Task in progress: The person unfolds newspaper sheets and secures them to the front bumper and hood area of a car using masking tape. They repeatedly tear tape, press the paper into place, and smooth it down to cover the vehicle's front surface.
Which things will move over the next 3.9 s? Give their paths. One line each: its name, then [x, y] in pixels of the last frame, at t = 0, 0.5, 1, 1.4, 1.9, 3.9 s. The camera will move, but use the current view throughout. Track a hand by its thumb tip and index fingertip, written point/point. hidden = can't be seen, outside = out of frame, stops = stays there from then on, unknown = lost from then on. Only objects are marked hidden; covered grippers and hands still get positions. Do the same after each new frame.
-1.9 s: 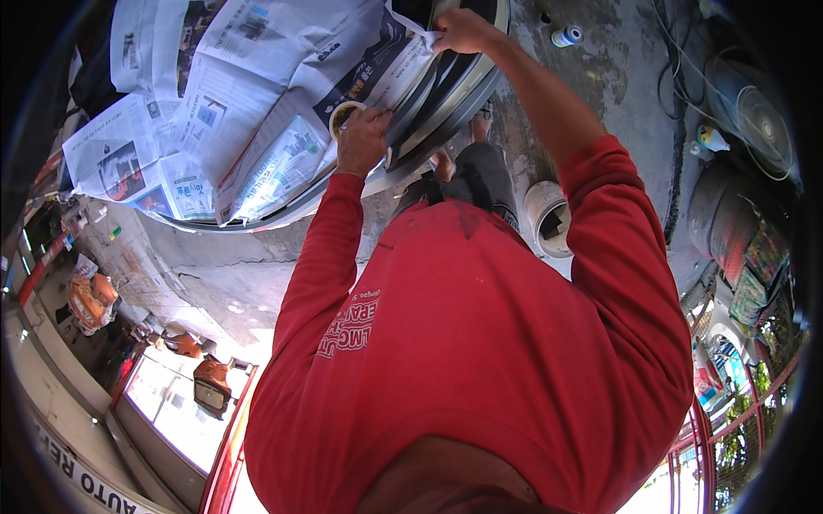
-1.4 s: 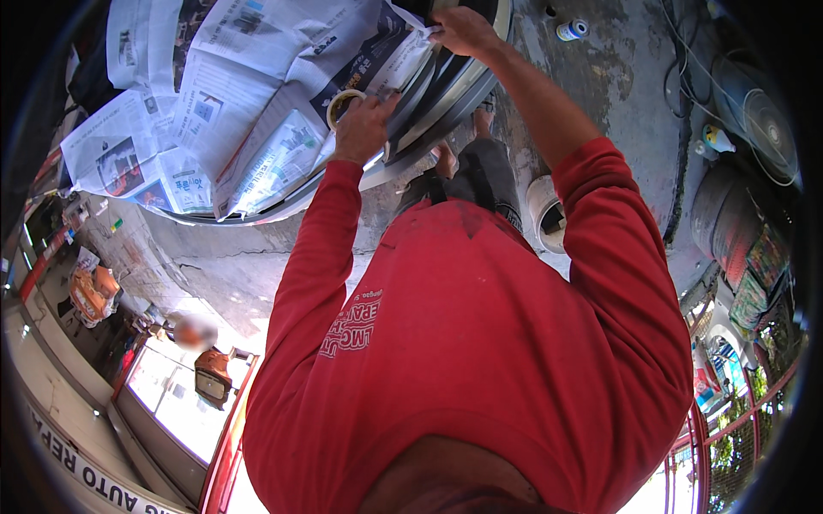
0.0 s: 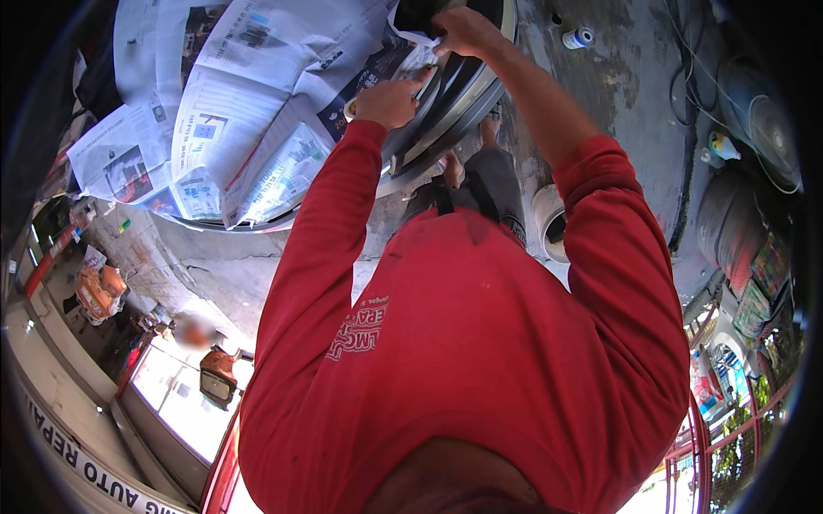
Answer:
roll of masking tape: [352, 109] [379, 102] [331, 243] [254, 243] [246, 221] [246, 223]
large newspaper sheet with dark navy ad: [283, 95] [310, 83] [294, 97] [294, 97] [292, 103] [293, 108]
left hand: [413, 104]/[426, 75] [425, 101]/[442, 67] [338, 233]/[333, 231] [266, 217]/[258, 217] [255, 208]/[257, 203] [265, 209]/[261, 204]
right hand: [440, 51]/[436, 28] [449, 13]/[457, 5] [413, 153]/[404, 141] [307, 220]/[291, 207] [308, 209]/[298, 198] [303, 198]/[306, 189]

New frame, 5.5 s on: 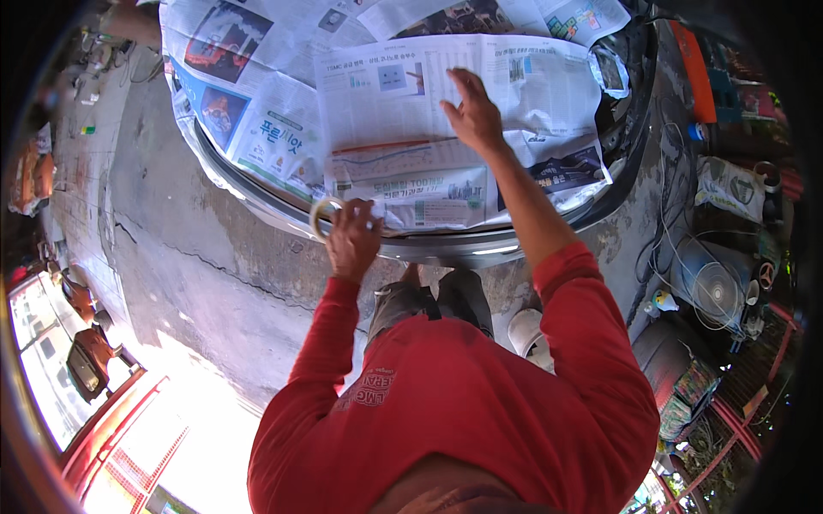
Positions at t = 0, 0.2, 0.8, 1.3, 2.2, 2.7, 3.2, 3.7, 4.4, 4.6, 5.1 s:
roll of masking tape: [328, 218] [366, 220] [341, 185] [332, 118] [353, 198] [364, 234] [323, 236] [287, 175] [316, 148] [333, 166] [423, 262]
large newspaper sheet with dark navy ad: [463, 135] [461, 129] [466, 122] [469, 123] [462, 125] [462, 125] [462, 125] [458, 124] [453, 129] [452, 130] [459, 119]
left hand: [373, 222]/[366, 203] [416, 228]/[408, 199] [395, 177]/[376, 148] [380, 120]/[366, 90] [370, 229]/[364, 211] [363, 242]/[366, 227] [314, 210]/[323, 205] [297, 147]/[293, 151] [336, 140]/[326, 126] [326, 129]/[317, 115] [403, 304]/[425, 289]
right hand: [440, 107]/[447, 78] [447, 55]/[459, 20] [439, 94]/[434, 54] [475, 131]/[473, 89] [383, 203]/[387, 192] [397, 250]/[402, 246] [407, 271]/[409, 268] [344, 198]/[364, 167] [319, 184]/[340, 156] [318, 184]/[338, 157] [375, 131]/[385, 126]

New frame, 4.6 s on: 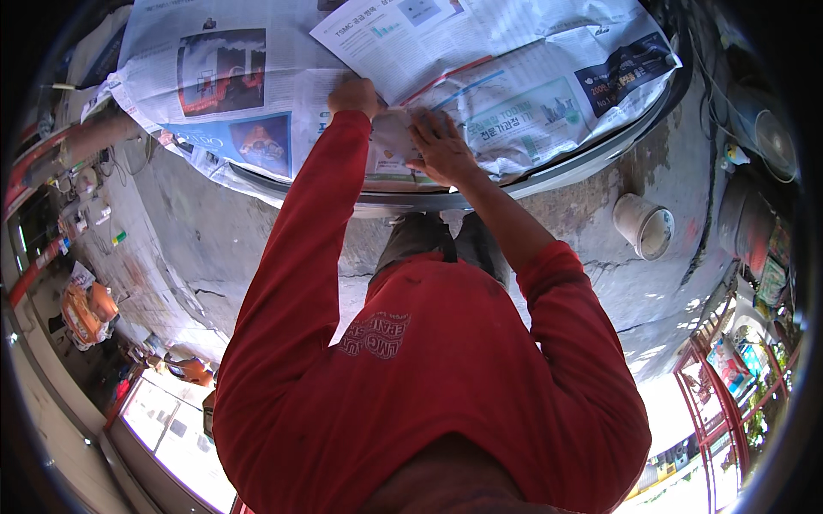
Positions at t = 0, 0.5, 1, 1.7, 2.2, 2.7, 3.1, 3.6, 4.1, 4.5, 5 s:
roll of masking tape: [420, 139] [584, 213] [670, 260] [667, 114] [671, 120] [606, 144] [633, 170] [615, 174] [629, 147] [649, 146] [688, 131]
left hand: [382, 105]/[363, 96] [576, 260]/[594, 239] [650, 311]/[666, 288] [667, 117]/[667, 91] [672, 127]/[672, 106] [592, 129]/[589, 130] [624, 155]/[619, 155] [608, 157]/[604, 157] [630, 141]/[623, 141] [655, 149]/[637, 120] [694, 133]/[673, 106]
right hand: [407, 162]/[413, 127] [449, 87]/[452, 77] [536, 155]/[535, 146] [665, 159]/[664, 145] [667, 119]/[662, 121] [690, 117]/[682, 119] [646, 57]/[650, 50] [645, 45]/[645, 45] [641, 43]/[646, 38] [652, 50]/[651, 41] [681, 116]/[676, 117]

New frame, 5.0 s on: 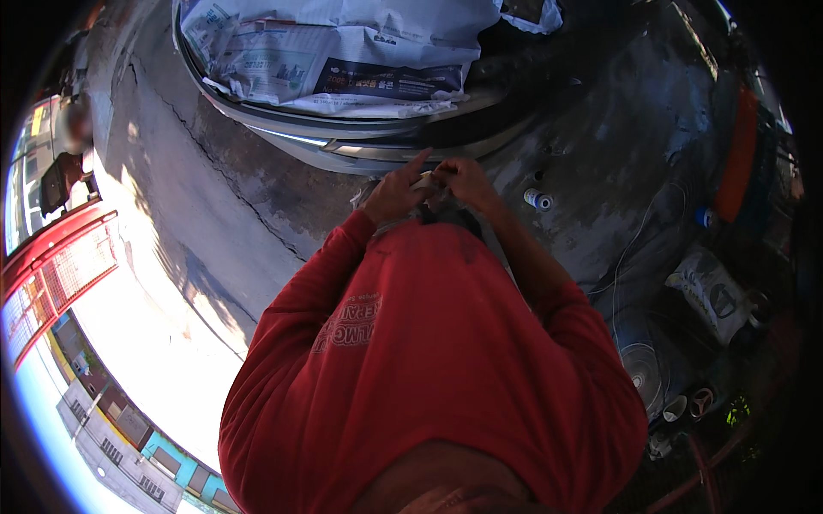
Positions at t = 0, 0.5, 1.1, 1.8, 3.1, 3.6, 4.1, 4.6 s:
roll of masking tape: [424, 186] [395, 181] [342, 163] [255, 104] [436, 295] [426, 310] [382, 317] [385, 342]
folded newspaper sheet with dark photo: outside outside outside outside [432, 237] [443, 188] [444, 257] [494, 254]
left hand: [429, 193]/[427, 152] [394, 171]/[388, 142] [354, 172]/[356, 161] [269, 105]/[270, 91] [465, 317]/[474, 299] [461, 317]/[435, 292] [400, 319]/[389, 300] [441, 358]/[408, 328]
right hand: [436, 174]/[435, 176] [441, 104]/[449, 93] outside unknown

